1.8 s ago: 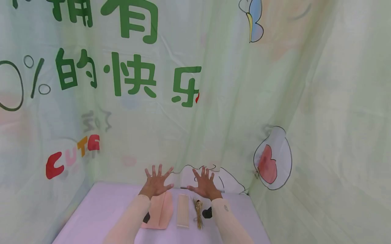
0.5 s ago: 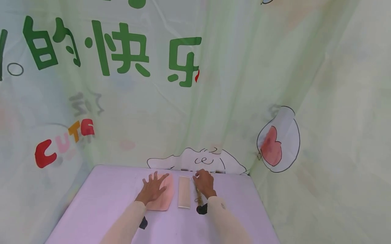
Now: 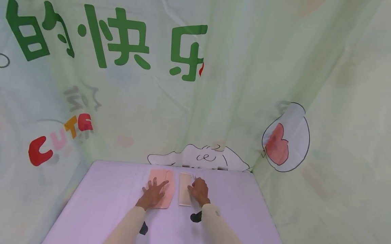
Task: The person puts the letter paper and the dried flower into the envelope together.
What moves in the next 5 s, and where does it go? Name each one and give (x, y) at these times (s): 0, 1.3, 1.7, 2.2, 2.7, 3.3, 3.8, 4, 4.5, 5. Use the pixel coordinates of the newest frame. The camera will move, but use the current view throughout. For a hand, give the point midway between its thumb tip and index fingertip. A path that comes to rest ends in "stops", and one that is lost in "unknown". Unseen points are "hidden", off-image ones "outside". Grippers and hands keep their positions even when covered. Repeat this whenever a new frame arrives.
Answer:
folded cream letter paper: (185, 190) (185, 189) (183, 189) (182, 189) (181, 186) (170, 189) (169, 188) stops
right hand: (200, 186) (197, 190) (197, 190) (196, 189) (194, 186) (185, 188) (183, 187) (183, 187) (182, 187) (178, 187)

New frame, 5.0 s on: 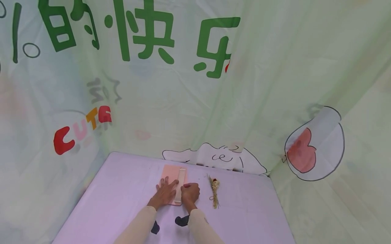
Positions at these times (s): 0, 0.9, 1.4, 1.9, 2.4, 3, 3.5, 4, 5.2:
small dried flower bouquet: (215, 190) (215, 190) (215, 190) (215, 190) (215, 190) (215, 190) (216, 191) (215, 191) (186, 181)
right hand: (193, 186) (188, 187) (187, 186) (186, 186) (193, 183) (222, 180) (227, 193) (225, 194) (196, 183)

